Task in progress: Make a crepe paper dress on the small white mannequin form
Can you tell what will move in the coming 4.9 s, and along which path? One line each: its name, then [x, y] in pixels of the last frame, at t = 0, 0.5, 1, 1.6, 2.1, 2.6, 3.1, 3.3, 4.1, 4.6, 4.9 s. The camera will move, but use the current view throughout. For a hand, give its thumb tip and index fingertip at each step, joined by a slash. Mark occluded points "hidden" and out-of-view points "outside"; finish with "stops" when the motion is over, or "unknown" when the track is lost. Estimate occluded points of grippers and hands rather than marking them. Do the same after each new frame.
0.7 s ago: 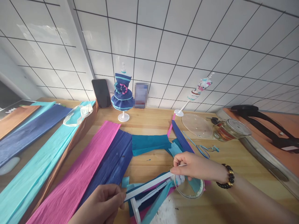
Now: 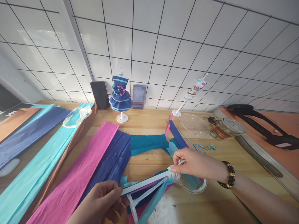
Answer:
right hand: [172, 169]/[180, 169] [167, 163]/[177, 166] [168, 164]/[176, 168] [169, 167]/[181, 169] [169, 169]/[181, 166] [167, 165]/[181, 164] [169, 168]/[182, 165] [168, 166]/[183, 164] [168, 167]/[181, 166] [171, 165]/[177, 163] [172, 165]/[178, 164]

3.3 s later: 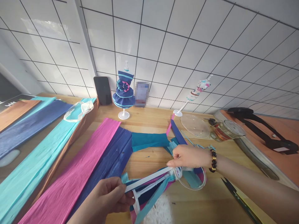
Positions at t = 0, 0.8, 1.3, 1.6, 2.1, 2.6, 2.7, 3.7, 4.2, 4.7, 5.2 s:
white mannequin with crepe strip skirt: [156, 184] [156, 184] [157, 182] [157, 183] [157, 183] [157, 183] [156, 183] [157, 184] [157, 188] [157, 190] [161, 196]
roll of double-sided tape: [192, 176] [192, 176] [190, 171] [190, 171] [191, 170] [195, 175] [195, 175] [195, 176] [195, 180] stops
long white tape strip: [148, 179] [147, 179] [148, 177] [149, 177] [149, 178] [148, 178] [148, 179] [148, 181] [148, 184] [149, 187] [153, 192]
left hand: [134, 180]/[126, 196] [135, 181]/[125, 197] [133, 182]/[124, 196] [133, 183]/[124, 196] [135, 182]/[125, 196] [133, 186]/[123, 199] [133, 186]/[123, 197] [135, 187]/[123, 198] [131, 194]/[124, 204] [132, 198]/[124, 216] [134, 199]/[124, 217]
right hand: [169, 164]/[184, 163] [170, 165]/[182, 165] [172, 163]/[178, 162] [174, 163]/[179, 163] [173, 165]/[178, 166] [171, 167]/[180, 167] [170, 167]/[181, 167] [171, 170]/[182, 167] [172, 172]/[173, 162] [175, 170]/[174, 166] [181, 164]/[182, 167]

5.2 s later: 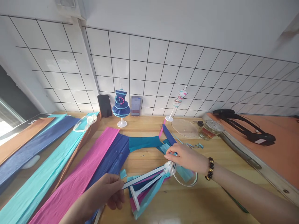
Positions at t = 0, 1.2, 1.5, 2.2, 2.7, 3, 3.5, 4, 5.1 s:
white mannequin with crepe strip skirt: [151, 182] [148, 185] [144, 189] [150, 184] [153, 181] [153, 181] [157, 188] [156, 193] [154, 193]
roll of double-sided tape: [185, 173] [185, 173] [185, 173] [185, 173] [177, 170] [177, 174] [179, 181] [179, 183] [177, 183]
long white tape strip: [144, 177] [137, 178] [132, 180] [136, 176] [142, 174] [145, 177] [143, 189] [134, 198] [128, 199]
large pink crepe paper sheet: [83, 171] [83, 171] [83, 171] [83, 171] [83, 171] [83, 171] [83, 171] [83, 171] [87, 165]
large dark blue crepe paper sheet: [114, 161] [114, 161] [114, 161] [114, 161] [114, 161] [114, 161] [114, 161] [114, 161] [101, 189]
left hand: [129, 180]/[122, 194] [128, 182]/[121, 191] [127, 182]/[121, 190] [128, 180]/[121, 190] [130, 181]/[122, 190] [131, 181]/[122, 191] [136, 188]/[127, 213] [134, 196]/[127, 218] [98, 185]/[92, 171]
right hand: [166, 155]/[169, 159] [156, 171]/[155, 178] [143, 175]/[140, 180] [150, 170]/[146, 176] [165, 172]/[160, 165] [172, 185]/[168, 163] [180, 188]/[174, 175] [180, 190]/[175, 178] [178, 194]/[173, 176]

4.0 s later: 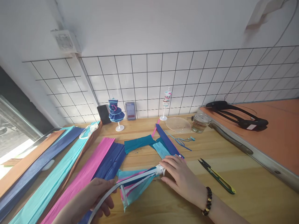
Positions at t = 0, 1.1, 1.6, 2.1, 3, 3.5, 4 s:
roll of double-sided tape: [166, 172] [165, 173] [164, 173] [164, 173] [166, 175] [167, 177] [171, 179]
long white tape strip: [122, 182] [118, 185] [118, 185] [118, 185] [124, 186] [124, 195] [125, 194]
large pink crepe paper sheet: [84, 175] [90, 165] hidden hidden [76, 177] stops
large dark blue crepe paper sheet: [110, 164] [100, 181] hidden hidden [89, 186] stops
left hand: [120, 179]/[115, 196] [98, 178]/[94, 169] unknown

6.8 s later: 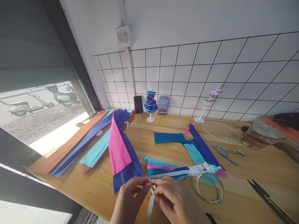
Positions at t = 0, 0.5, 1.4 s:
long white tape strip: [153, 186] [151, 186] [197, 184]
left hand: [150, 185]/[151, 185] [146, 183]/[152, 183] [145, 174]/[147, 181]
right hand: [160, 192]/[155, 198] [158, 192]/[153, 195] [200, 181]/[197, 182]

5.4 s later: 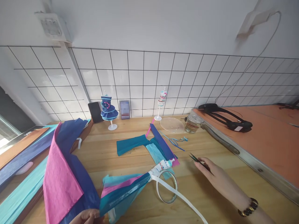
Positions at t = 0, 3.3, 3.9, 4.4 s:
narrow dark blue crepe strip: [163, 143] [168, 137] [169, 140] [169, 140]
narrow pink crepe strip: [175, 162] [170, 149] [165, 150] [166, 153]
right hand: [197, 165]/[197, 164] [173, 150]/[171, 154] [172, 153]/[169, 155] [174, 154]/[173, 155]

